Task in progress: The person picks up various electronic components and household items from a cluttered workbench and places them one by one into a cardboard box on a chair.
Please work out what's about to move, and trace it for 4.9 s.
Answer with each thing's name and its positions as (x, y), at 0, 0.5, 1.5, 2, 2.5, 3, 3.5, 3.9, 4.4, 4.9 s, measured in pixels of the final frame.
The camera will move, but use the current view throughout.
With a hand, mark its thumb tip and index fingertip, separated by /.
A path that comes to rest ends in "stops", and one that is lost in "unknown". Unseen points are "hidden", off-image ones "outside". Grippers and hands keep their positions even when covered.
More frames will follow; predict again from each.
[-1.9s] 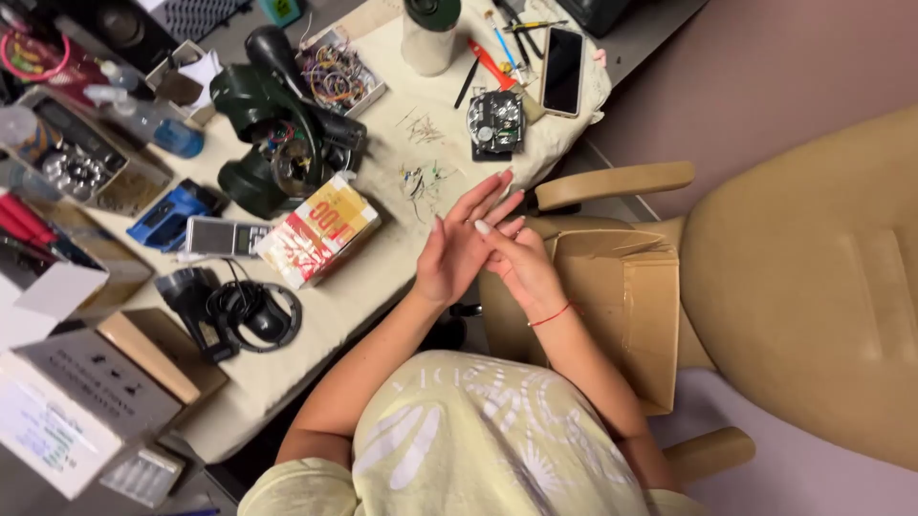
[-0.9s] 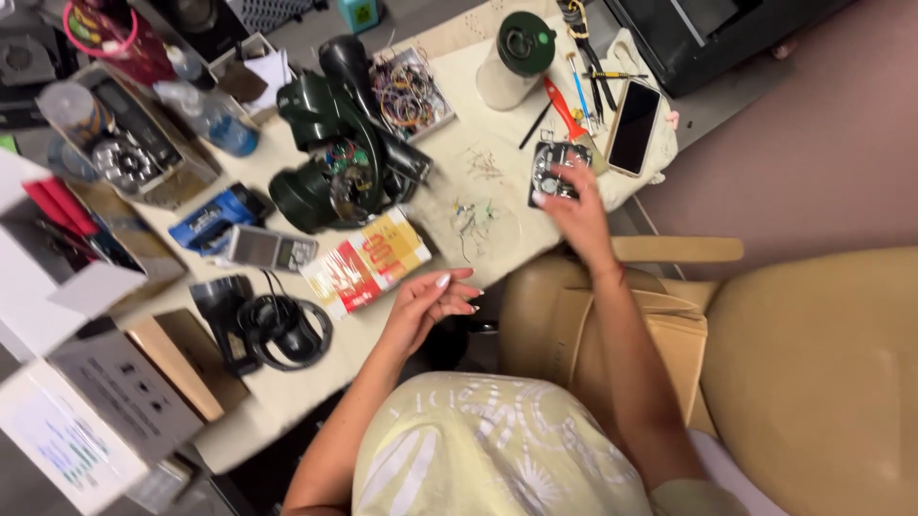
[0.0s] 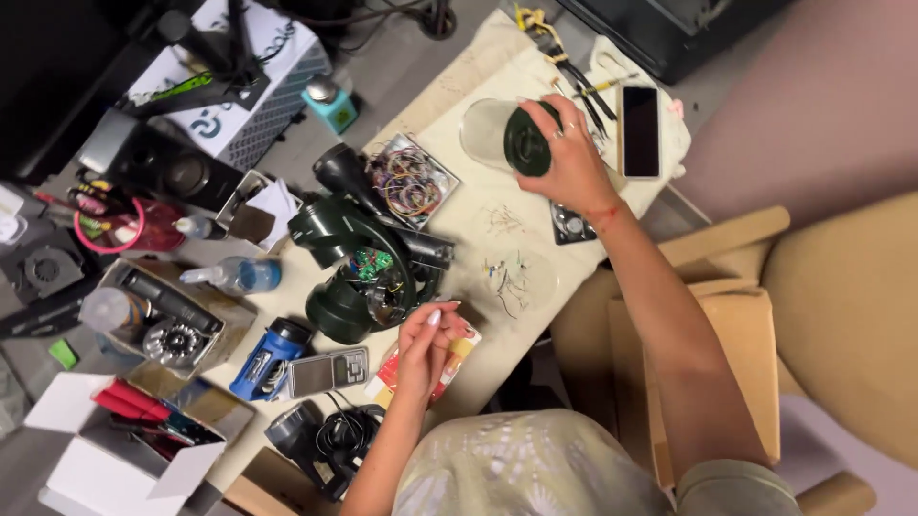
clear lantern cylinder with green lid: (511, 136) (797, 294) (713, 316) (703, 317) (683, 309) (702, 325) stops
left hand: (437, 317)/(454, 307) (531, 324)/(537, 317) (657, 385)/(662, 385) (626, 341)/(607, 325) (600, 361)/(584, 348) (614, 363)/(600, 356) (538, 388)/(546, 377) (458, 399)/(476, 398) (396, 390)/(413, 420) (372, 381)/(387, 406)
right hand: (517, 173)/(521, 106) (779, 325)/(899, 309) (698, 331)/(747, 306) (690, 337)/(732, 304) (666, 330)/(706, 291) (690, 318)/(726, 297) (565, 270)/(553, 263) (427, 267)/(414, 254) (397, 249)/(410, 235) (409, 230)/(418, 217)

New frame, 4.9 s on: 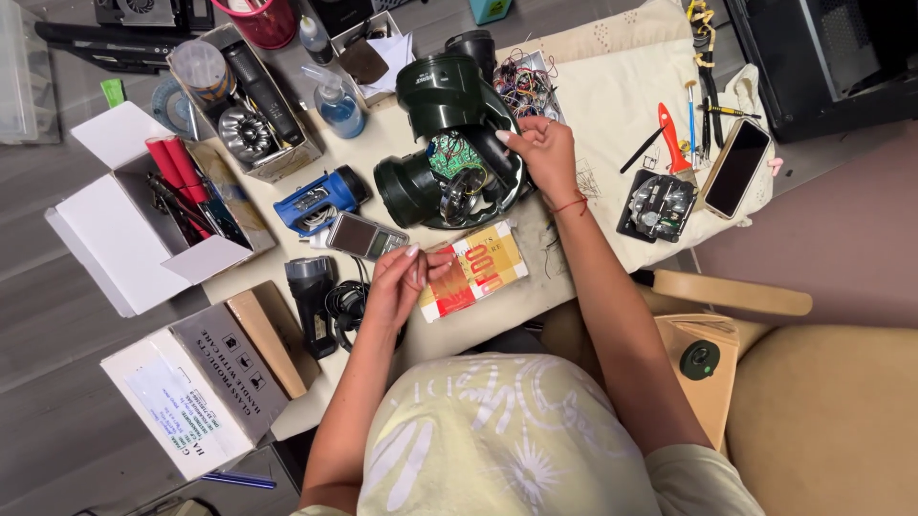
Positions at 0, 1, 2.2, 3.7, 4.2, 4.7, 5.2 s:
green lantern housing with circuit board and LED stick: (455, 109) (453, 123) (454, 109) (450, 78) (486, 144) (505, 147) (523, 162)
black flashlight half shell: (491, 149) hidden (591, 123) (585, 99) stops
left hand: (415, 249)/(418, 278) (439, 157)/(402, 88) (450, 147)/(405, 87) (447, 122)/(400, 54) (480, 192)/(434, 114) (512, 186)/(449, 138) (511, 166)/(486, 131)
right hand: (504, 132)/(515, 125) (535, 115)/(521, 123) (566, 174)/(590, 175) (505, 130)/(520, 120) (529, 172)/(533, 168) (518, 188)/(524, 152) (503, 185)/(514, 149)

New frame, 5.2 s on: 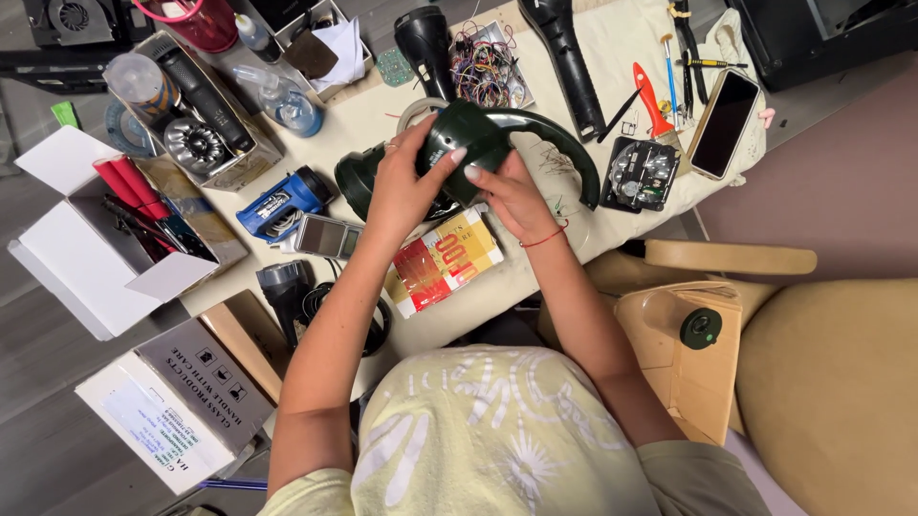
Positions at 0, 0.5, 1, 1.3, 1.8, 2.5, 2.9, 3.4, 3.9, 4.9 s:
green lantern housing with circuit board and LED stick: (480, 143) (495, 150) (502, 156) (509, 165) (618, 241) (720, 409) (680, 398) (656, 373) (651, 362) (627, 370)
left hand: (465, 149)/(438, 115) (430, 191)/(413, 179) (421, 184)/(413, 175) (426, 167)/(432, 164) (565, 230)/(563, 219) (688, 378)/(684, 370) (674, 386)/(671, 374) (635, 368)/(637, 353) (619, 355)/(620, 342) (623, 358)/(619, 344)
right hand: (464, 170)/(473, 131) (493, 143)/(500, 123) (510, 148)/(512, 131) (524, 164)/(522, 139) (622, 263)/(643, 220) (719, 419)/(745, 405) (677, 405)/(681, 390) (657, 377)/(661, 365) (650, 357)/(662, 357) (604, 387)/(636, 373)

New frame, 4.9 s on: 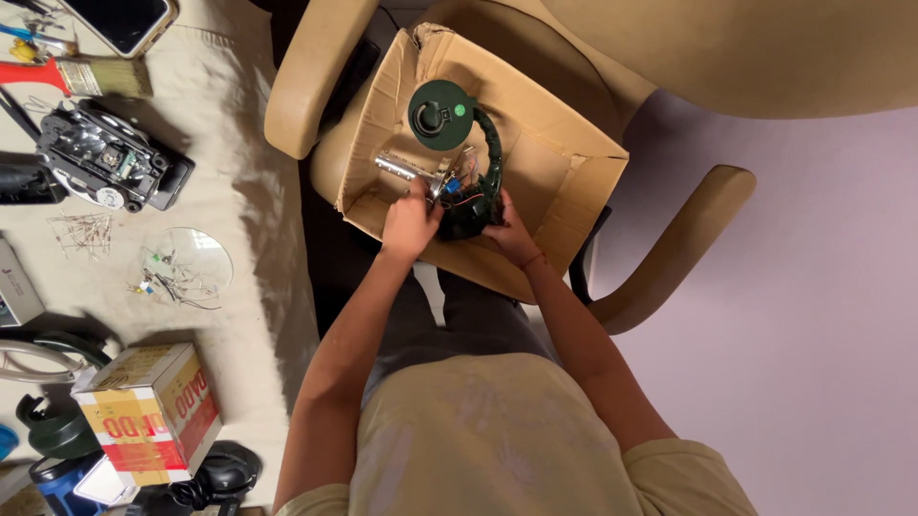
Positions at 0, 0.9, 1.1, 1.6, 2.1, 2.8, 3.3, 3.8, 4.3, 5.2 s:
green lantern housing with circuit board and LED stick: (465, 201) (448, 194) (440, 193) (431, 193) (423, 178) (412, 170) (454, 159) stops
green lantern half shell with handle: (57, 423) (57, 423) (57, 423) (57, 423) (57, 423) (57, 423) (57, 423) (57, 423) (71, 417) (74, 392)
left hand: (439, 205)/(425, 197) (426, 209)/(430, 205) (421, 218)/(428, 210) (421, 206)/(426, 205) (416, 211)/(438, 180) (447, 210)/(447, 168) (360, 268)/(337, 245) (119, 441)/(69, 441) (106, 429)/(39, 425) (110, 431)/(34, 418)
right hand: (476, 229)/(491, 178) (426, 231)/(438, 206) (446, 209)/(450, 199) (437, 221)/(447, 208) (413, 214)/(422, 206) (425, 220)/(433, 195) (429, 221)/(423, 220) (180, 352)/(178, 342) (61, 407)/(37, 410) (33, 349)/(57, 339)

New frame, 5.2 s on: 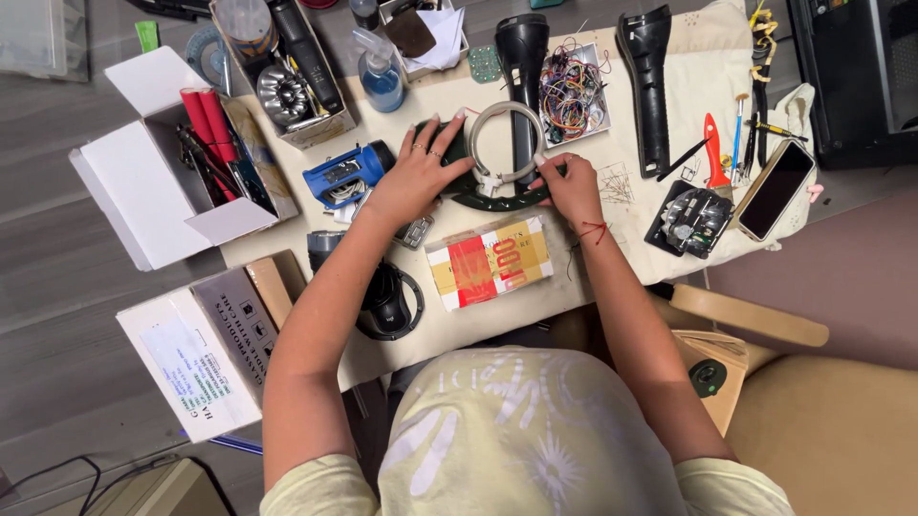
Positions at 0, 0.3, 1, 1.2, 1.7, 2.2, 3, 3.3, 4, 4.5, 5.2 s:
green lantern half shell with handle: (459, 166) (474, 138) (640, 291) (704, 352) (699, 415) (662, 378) (654, 374) (658, 383) (652, 377) (646, 372) (688, 385)
left hand: (431, 204)/(470, 161) (464, 202)/(478, 154) (581, 299)/(628, 210) (661, 359)/(696, 289) (687, 430)/(717, 381) (673, 394)/(674, 346) (657, 383)/(656, 341) (649, 401)/(663, 358) (634, 420)/(664, 403) (626, 391)/(660, 369) (648, 389)/(648, 381)
right hand: (538, 161)/(539, 171) (556, 153)/(548, 159) (778, 312)/(756, 311) (822, 393)/(810, 384) (734, 458)/(730, 458) (685, 416)/(676, 416) (684, 395)/(672, 396) (689, 394)/(677, 392) (668, 374)/(669, 370) (656, 374)/(654, 374) (721, 427)/(731, 428)

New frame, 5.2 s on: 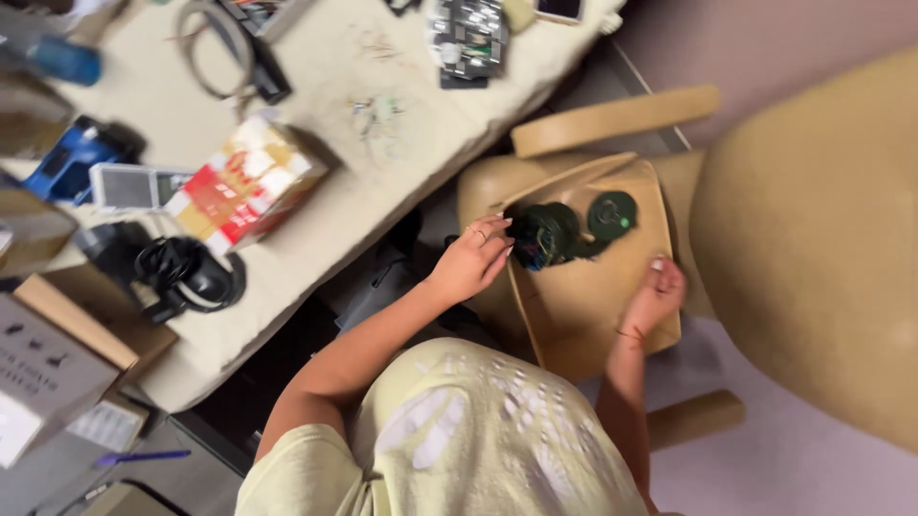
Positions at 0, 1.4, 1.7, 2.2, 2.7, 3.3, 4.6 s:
black flashlight half shell: (244, 46) outside outside outside outside outside outside
white ring tube lamp: (215, 50) (192, 49) (182, 61) (183, 72) (133, 54) (50, 46) (50, 46)
left hand: (509, 252)/(509, 244) (247, 107)/(244, 91) (243, 112)/(237, 104) (243, 124)/(228, 107) (211, 74)/(198, 60) outside outside
right hand: (655, 262)/(665, 258) (270, 91)/(278, 76) (270, 90)/(274, 72) (258, 72)/(259, 43) (292, 46)/(285, 16) (286, 52)/(271, 17) (129, 103)/(162, 148)

